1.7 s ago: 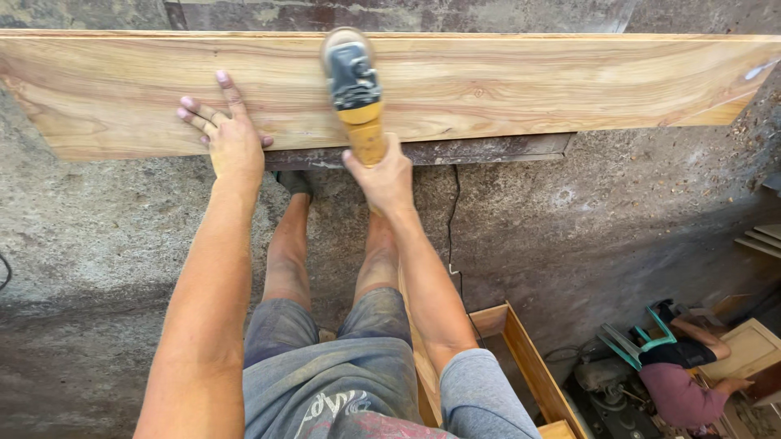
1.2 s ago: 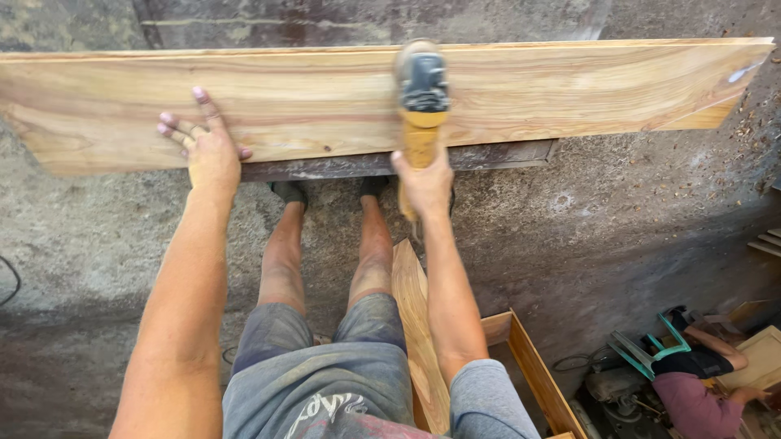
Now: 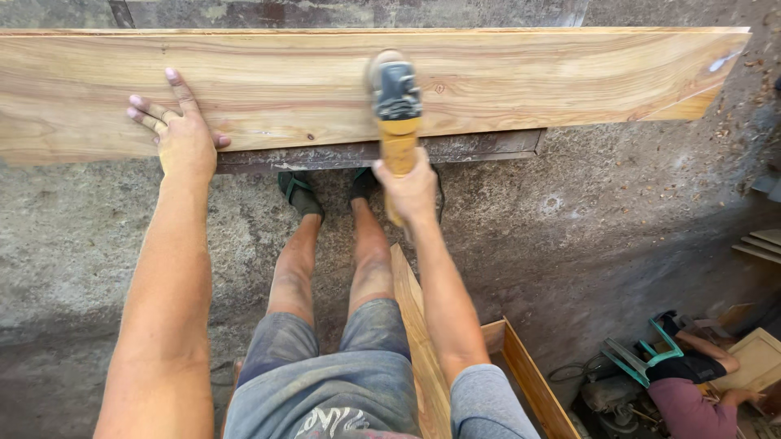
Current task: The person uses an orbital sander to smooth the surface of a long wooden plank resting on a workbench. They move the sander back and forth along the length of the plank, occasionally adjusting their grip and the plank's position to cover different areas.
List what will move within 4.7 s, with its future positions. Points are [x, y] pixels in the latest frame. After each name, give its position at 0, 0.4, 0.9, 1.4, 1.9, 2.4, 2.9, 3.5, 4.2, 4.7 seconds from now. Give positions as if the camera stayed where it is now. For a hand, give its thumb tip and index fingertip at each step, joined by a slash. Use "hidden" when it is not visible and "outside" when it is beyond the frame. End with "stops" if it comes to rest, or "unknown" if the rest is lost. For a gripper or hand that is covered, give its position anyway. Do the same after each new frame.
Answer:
left hand: [227, 139]/[162, 75] [221, 143]/[153, 76] [231, 145]/[162, 73] [276, 149]/[243, 77] [273, 153]/[249, 79] [272, 151]/[247, 77] [271, 153]/[238, 78] [263, 156]/[226, 77] [284, 153]/[260, 82] [287, 156]/[260, 82]
right hand: [379, 168]/[397, 156] [355, 194]/[379, 178] [441, 189]/[458, 178] [444, 191]/[461, 179] [413, 198]/[430, 189] [436, 210]/[451, 203] [450, 212]/[466, 205] [434, 219]/[452, 205] [451, 185]/[467, 176] [410, 187]/[427, 175]

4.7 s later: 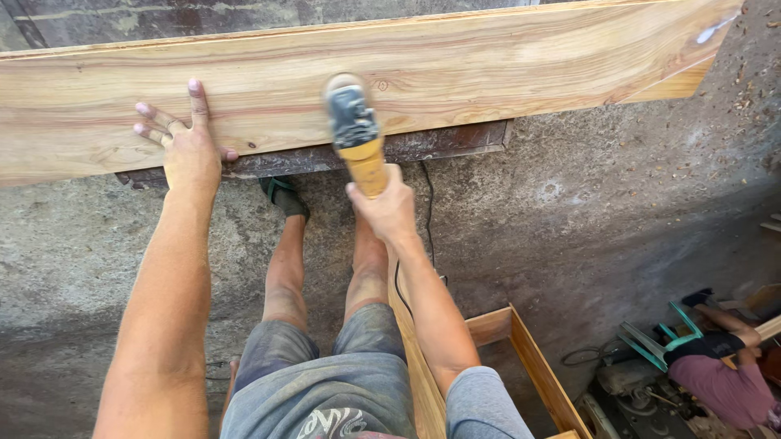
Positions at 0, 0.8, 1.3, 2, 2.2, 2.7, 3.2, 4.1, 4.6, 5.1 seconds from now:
left hand: [235, 156]/[192, 81] [234, 157]/[191, 89] [225, 156]/[175, 84] [242, 156]/[203, 82] [244, 156]/[205, 82] [234, 152]/[193, 84] [249, 148]/[191, 92] [238, 320]/[157, 258] [280, 335]/[255, 282] [154, 196]/[93, 135]
right hand: [349, 187]/[373, 172] [432, 164]/[451, 157] [417, 169]/[440, 155] [365, 155]/[390, 136] [390, 143]/[414, 128] [490, 159]/[498, 150] [353, 225]/[367, 207] [148, 265]/[192, 233] [258, 276]/[279, 254] [311, 270]/[324, 251]

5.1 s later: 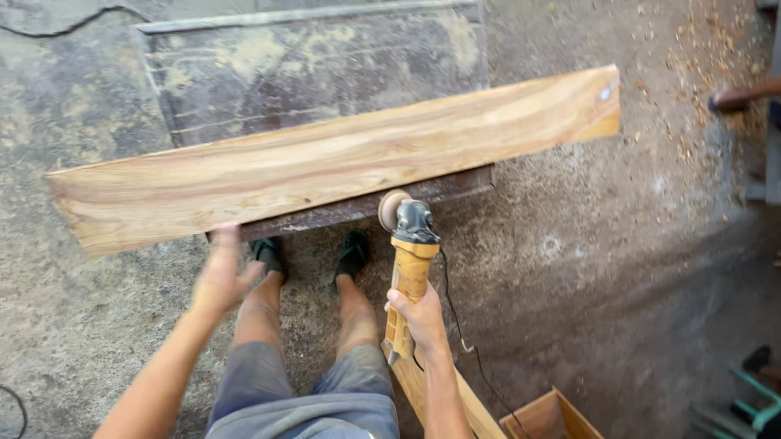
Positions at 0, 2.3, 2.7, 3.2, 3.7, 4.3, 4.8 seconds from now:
left hand: [261, 266]/[229, 224] [198, 285]/[203, 275] [216, 328]/[204, 285] [190, 404]/[183, 340] outside/[90, 434] outside/[132, 371] [258, 366]/[284, 306]
right hand: [390, 294]/[396, 282] [218, 330]/[225, 294] [187, 380]/[184, 329] [173, 385]/[191, 349] [110, 432]/[136, 405] [118, 426]/[127, 380] [243, 325]/[245, 294]

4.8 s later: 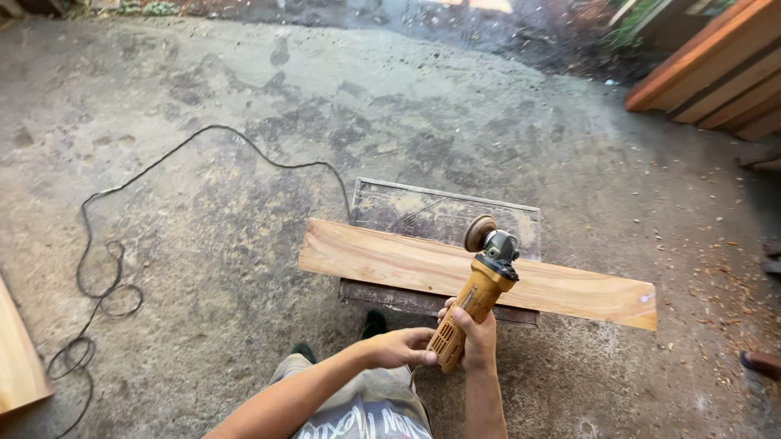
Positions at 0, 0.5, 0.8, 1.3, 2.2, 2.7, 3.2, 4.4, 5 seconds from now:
left hand: [434, 356]/[443, 337] [407, 360]/[419, 344] [357, 343]/[365, 321] [304, 252]/[305, 245] [303, 258]/[303, 257] [303, 260]/[303, 260] stops
right hand: [455, 311]/[452, 300] [413, 295]/[415, 288] [361, 284]/[369, 279] [337, 267]/[353, 259] [301, 254]/[319, 249] [298, 252]/[316, 249] [313, 255]/[330, 255] [329, 255]/[347, 256] [381, 259]/[397, 262]

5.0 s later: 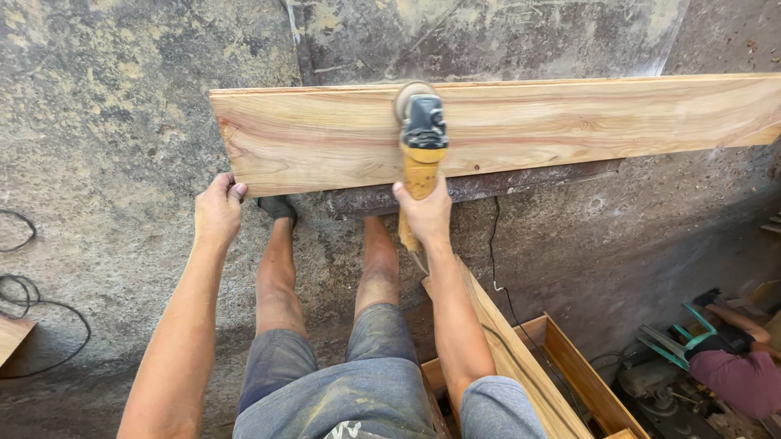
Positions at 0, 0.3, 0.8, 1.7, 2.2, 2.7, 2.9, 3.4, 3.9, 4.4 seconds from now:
left hand: [241, 184]/[237, 178] [237, 189]/[233, 183] [236, 193]/[232, 187] [232, 200]/[228, 198] [219, 173]/[212, 169] [199, 126]/[196, 108] [226, 94]/[227, 90] [321, 71]/[326, 67] [314, 95]/[319, 90] [326, 97]/[330, 91]
right hand: [396, 184]/[418, 172] [387, 193]/[408, 178] [422, 191]/[442, 177] [446, 189]/[464, 172] [481, 162]/[497, 149] [345, 211]/[370, 196] [310, 221]/[336, 205] [285, 232]/[310, 213] [289, 237]/[313, 213] [286, 240]/[311, 219]

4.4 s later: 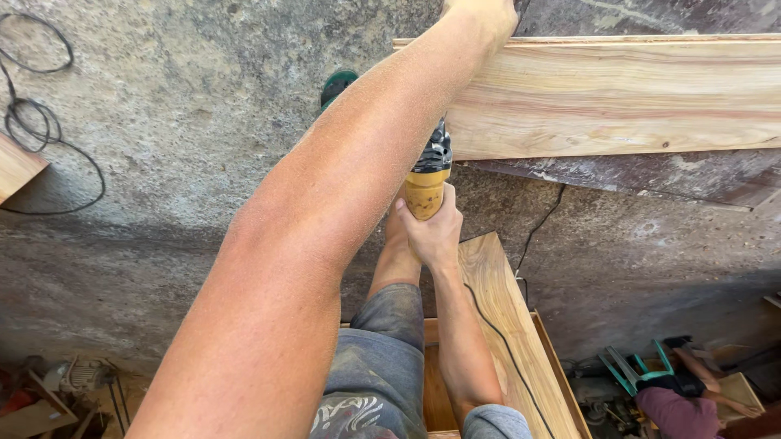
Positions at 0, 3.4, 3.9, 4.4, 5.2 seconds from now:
right hand: [399, 199]/[429, 181] [434, 222]/[457, 210] [473, 216]/[497, 207] [488, 220]/[509, 210] [558, 218]/[573, 214]

